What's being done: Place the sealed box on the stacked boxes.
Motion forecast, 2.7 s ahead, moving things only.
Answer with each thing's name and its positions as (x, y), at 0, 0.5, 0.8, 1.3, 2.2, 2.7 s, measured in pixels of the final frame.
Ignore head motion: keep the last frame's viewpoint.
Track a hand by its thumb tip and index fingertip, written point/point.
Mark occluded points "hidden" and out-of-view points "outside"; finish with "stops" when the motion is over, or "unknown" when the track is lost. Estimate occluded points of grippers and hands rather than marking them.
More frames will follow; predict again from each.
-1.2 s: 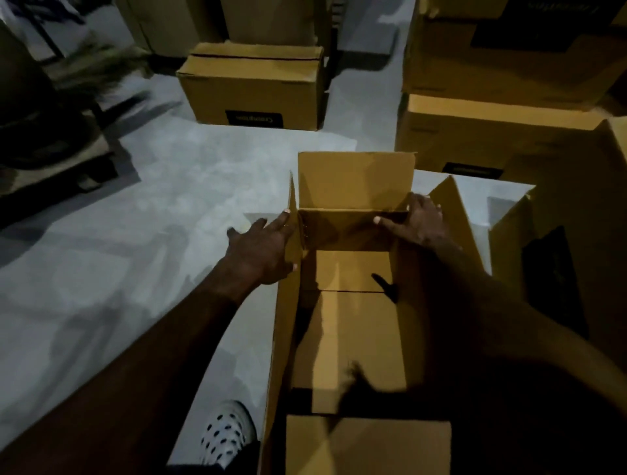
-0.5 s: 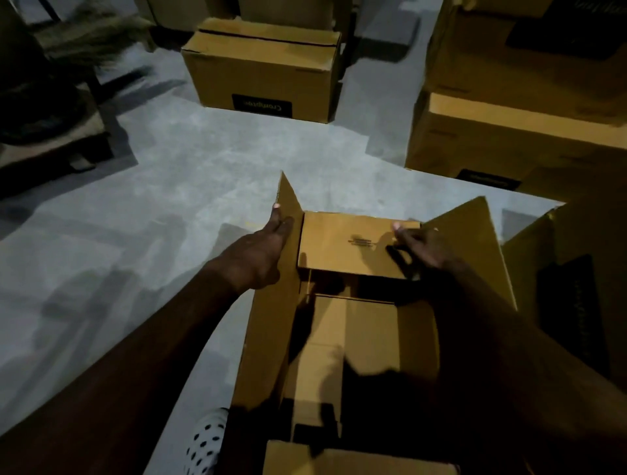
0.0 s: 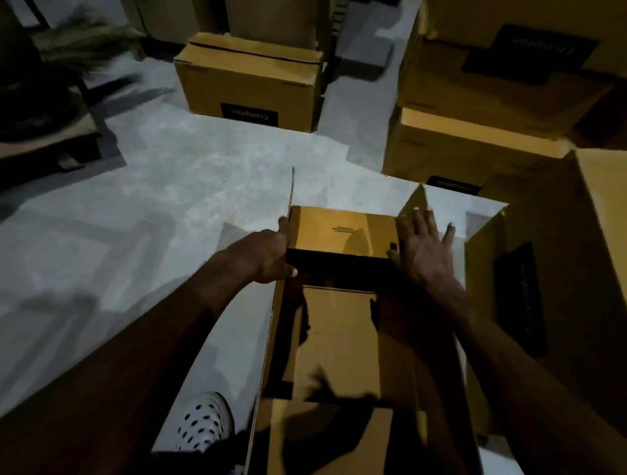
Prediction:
long brown cardboard box: (348, 333) (344, 362) (341, 351) (351, 351) outside outside
left hand: (294, 270)/(284, 216) (337, 328)/(326, 283) (340, 357)/(334, 314) (347, 351)/(305, 296) outside outside
right hand: (390, 251)/(404, 217) (376, 334)/(391, 287) (344, 346)/(356, 312) (370, 348)/(413, 317) outside outside

